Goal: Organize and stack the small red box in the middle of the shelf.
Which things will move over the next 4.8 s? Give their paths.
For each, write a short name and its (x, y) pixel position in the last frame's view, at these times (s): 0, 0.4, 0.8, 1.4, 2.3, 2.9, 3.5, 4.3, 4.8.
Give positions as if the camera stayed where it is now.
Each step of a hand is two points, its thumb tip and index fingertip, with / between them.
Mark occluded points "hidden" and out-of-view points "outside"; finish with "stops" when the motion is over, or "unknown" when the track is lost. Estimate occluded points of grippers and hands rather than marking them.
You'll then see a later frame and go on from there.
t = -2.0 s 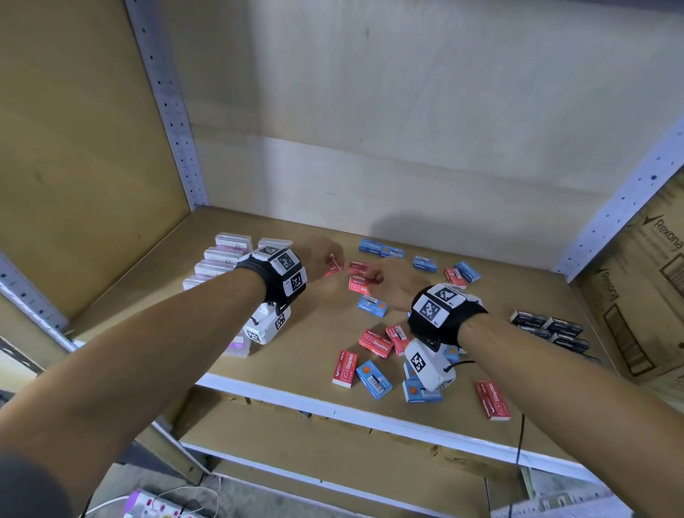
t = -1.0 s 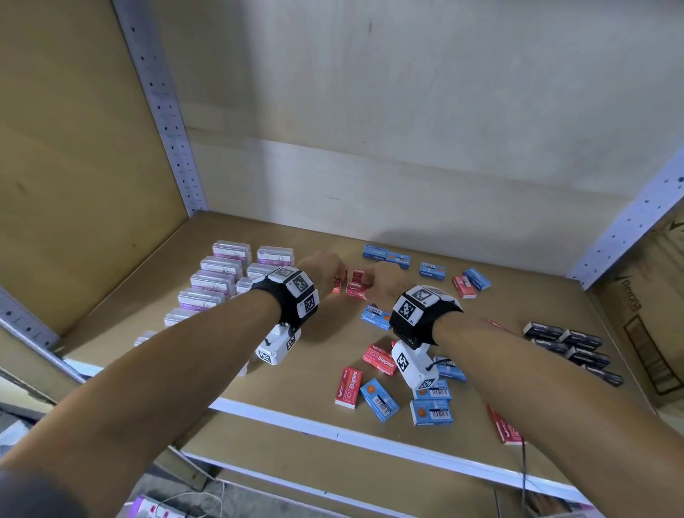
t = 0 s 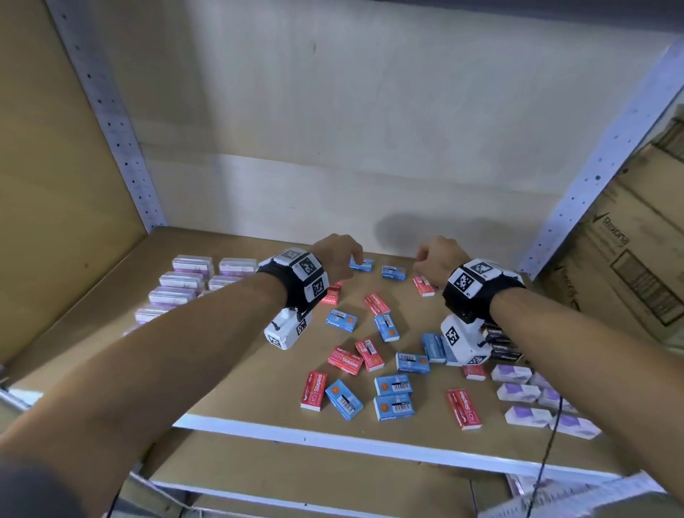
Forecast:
small red staples box: (376, 303) (376, 303) (382, 303) (377, 309) (383, 300) (312, 294) (290, 323) (294, 301) (294, 305)
small red staples box: (423, 285) (422, 282) (420, 280) (421, 293) (419, 296) (362, 301) (322, 332) (309, 307) (316, 309)
left hand: (347, 269)/(359, 262) (377, 295)/(384, 278) (385, 297)/(386, 296) (373, 309)/(376, 301) (377, 306)/(376, 303) (301, 288)/(314, 288) (281, 317)/(293, 317) (287, 299)/(288, 293) (289, 294)/(290, 296)
right hand: (422, 269)/(419, 269) (429, 287)/(432, 293) (423, 292)/(427, 291) (432, 293)/(432, 296) (432, 299)/(428, 302) (364, 304)/(370, 308) (319, 337)/(324, 336) (309, 307)/(307, 316) (323, 306)/(320, 309)

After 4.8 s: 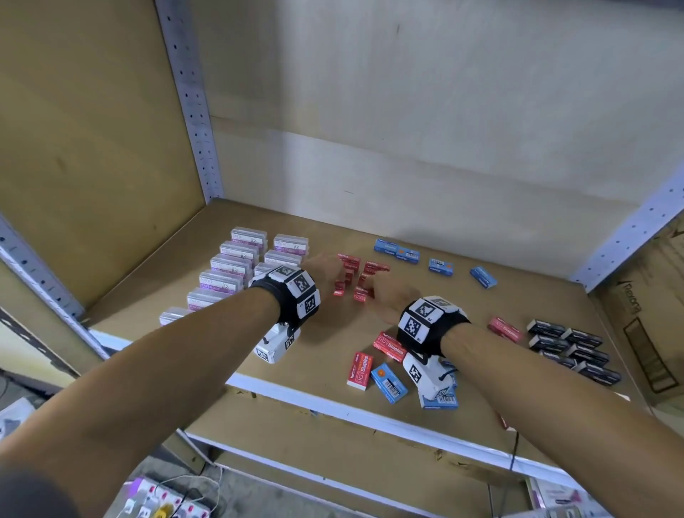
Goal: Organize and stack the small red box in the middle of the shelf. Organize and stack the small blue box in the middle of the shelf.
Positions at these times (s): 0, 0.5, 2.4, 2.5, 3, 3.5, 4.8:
small blue staples box: (386, 247) (386, 247) (389, 252) (388, 254) (387, 247) (413, 252) (427, 283)
small blue staples box: (407, 254) (407, 254) (404, 257) (405, 256) (412, 254) (445, 261) (451, 289)
left hand: (338, 275)/(338, 278) (338, 279)/(338, 282) (382, 256)/(388, 239) (376, 262)/(388, 244) (373, 251)/(386, 242) (401, 248)/(412, 246) (420, 275)/(421, 274)
right hand: (371, 291)/(366, 294) (372, 291)/(366, 297) (412, 255)/(412, 248) (411, 254)/(412, 251) (424, 257)/(418, 253) (465, 260)/(452, 261) (471, 285)/(460, 286)

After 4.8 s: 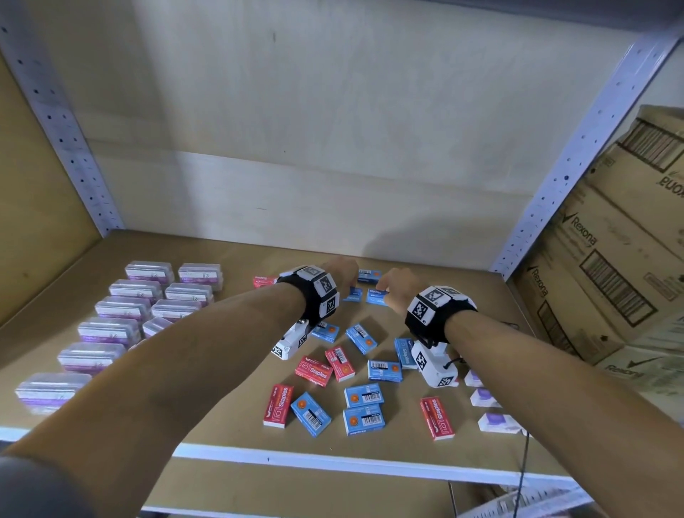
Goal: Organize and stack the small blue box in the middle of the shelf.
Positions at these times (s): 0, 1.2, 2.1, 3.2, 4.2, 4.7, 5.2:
small blue staples box: (369, 277) (373, 275) (368, 274) (362, 267) (343, 305) (353, 306) (358, 307)
small blue staples box: hidden (408, 276) (404, 280) (409, 279) (394, 312) (383, 317) (379, 311)
left hand: (344, 287)/(346, 286) (363, 275)/(366, 270) (357, 268)/(362, 269) (351, 258)/(361, 259) (332, 293)/(346, 295) (345, 306)/(357, 301) (352, 302)/(358, 303)
right hand: (395, 290)/(386, 293) (413, 288)/(423, 284) (417, 284)/(415, 282) (416, 286)/(413, 284) (397, 320)/(399, 316) (393, 317)/(388, 313) (389, 309)/(382, 306)

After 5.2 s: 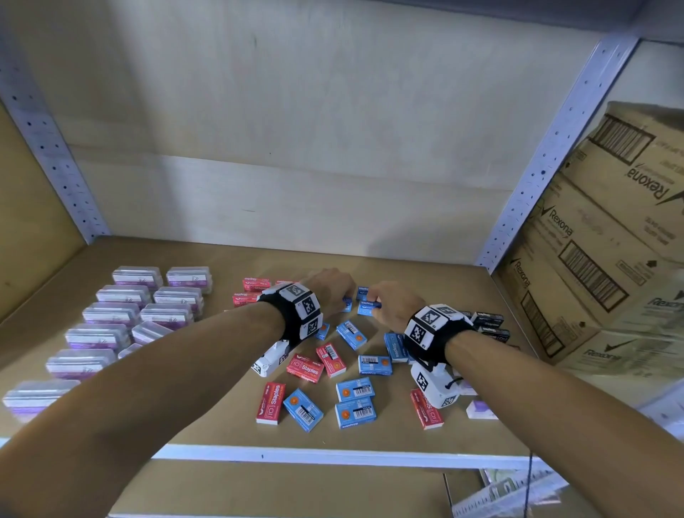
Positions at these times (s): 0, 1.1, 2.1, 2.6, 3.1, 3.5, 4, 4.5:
small blue staples box: (323, 331) (322, 334) (324, 324) (320, 323) (325, 323) (336, 320) (332, 325) (329, 329)
small blue staples box: (352, 334) (348, 336) (358, 333) (358, 333) (361, 334) (366, 330) (362, 327) (359, 329)
left hand: (342, 300)/(347, 301) (322, 322)/(327, 315) (315, 312)/(324, 318) (318, 305)/(331, 313) (318, 323)/(325, 320) (328, 318)/(340, 309) (324, 325)/(342, 321) (321, 326)/(331, 324)
right hand: (378, 305)/(371, 302) (358, 332)/(360, 326) (375, 323)/(371, 327) (373, 322)/(365, 328) (376, 336)/(375, 340) (376, 330)/(376, 326) (364, 331)/(364, 327) (370, 332)/(367, 330)

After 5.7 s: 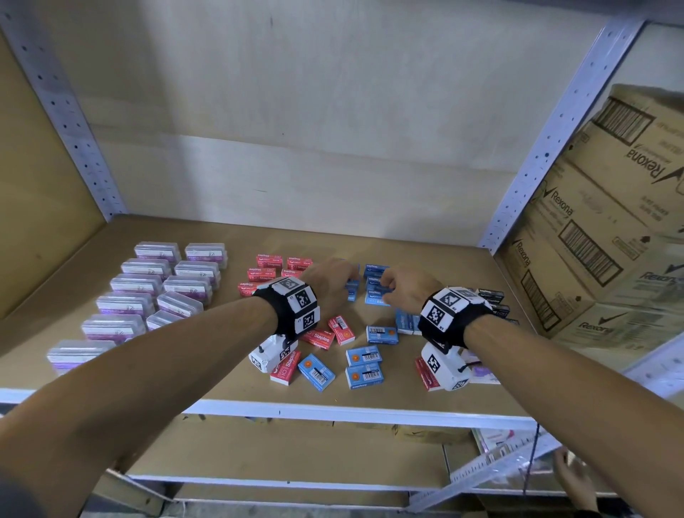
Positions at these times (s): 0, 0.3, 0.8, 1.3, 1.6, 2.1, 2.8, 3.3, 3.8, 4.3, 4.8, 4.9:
small red staples box: (341, 329) (341, 329) (341, 329) (346, 330) (355, 327) (353, 324) (351, 321) (294, 292) (242, 315) (241, 315) (248, 317) (249, 320)
small red staples box: hidden (423, 302) (420, 300) (418, 296) (419, 299) (419, 301) (418, 296) (356, 276) (292, 314) stops
left hand: (345, 290)/(349, 291) (346, 285)/(356, 278) (342, 325)/(351, 320) (344, 339)/(354, 332) (353, 321)/(349, 328) (352, 311)/(348, 323) (338, 313)/(353, 323) (285, 291)/(296, 287) (240, 305)/(248, 302) (232, 303)/(246, 301) (244, 305)/(255, 305) (245, 300)/(251, 298)
right hand: (389, 294)/(383, 283) (414, 275)/(408, 271) (423, 294)/(431, 297) (428, 301)/(426, 301) (427, 303)/(424, 303) (429, 304)/(428, 303) (426, 301)/(424, 300) (361, 284)/(360, 282) (302, 313)/(296, 309) (296, 315)/(287, 306) (305, 310)/(292, 305) (306, 309)/(293, 304)

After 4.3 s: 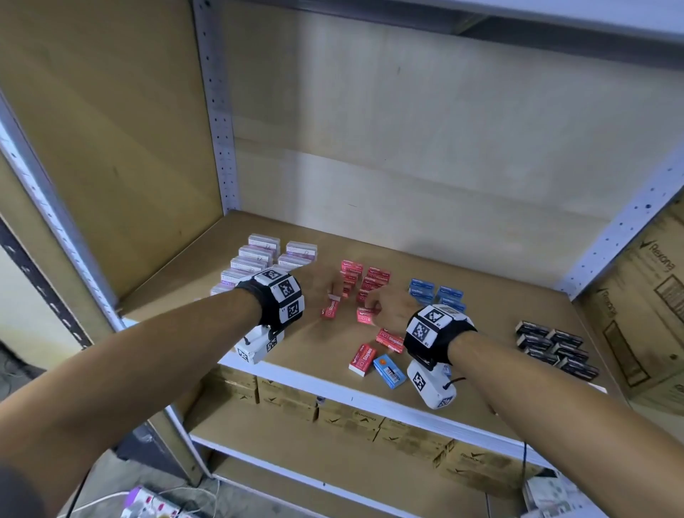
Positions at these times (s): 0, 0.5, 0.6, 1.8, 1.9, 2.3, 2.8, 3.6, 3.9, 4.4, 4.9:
small red staples box: (362, 359) (362, 359) (362, 359) (362, 359) (362, 359) (362, 359) (362, 359) (369, 351) (369, 353) (367, 354) (346, 325)
small red staples box: (390, 340) (390, 340) (390, 340) (390, 340) (390, 340) (390, 340) (390, 340) (391, 339) (392, 338) (388, 343) (373, 326)
left hand: (325, 295)/(336, 296) (335, 298)/(342, 301) (335, 295)/(339, 295) (339, 293)/(337, 297) (338, 295)/(336, 297) (338, 287)/(339, 286) (362, 328)/(356, 321) (363, 361)/(366, 350) (358, 363)/(370, 351) (355, 352)/(368, 350) (339, 322)/(343, 317)
right hand: (374, 317)/(366, 309) (383, 315)/(371, 308) (384, 314)/(371, 307) (369, 305)/(366, 307) (369, 305)/(366, 308) (390, 306)/(386, 312) (396, 323)/(395, 323) (394, 342)/(398, 336) (397, 346)/(399, 332) (394, 350)/(395, 346) (376, 330)/(374, 327)

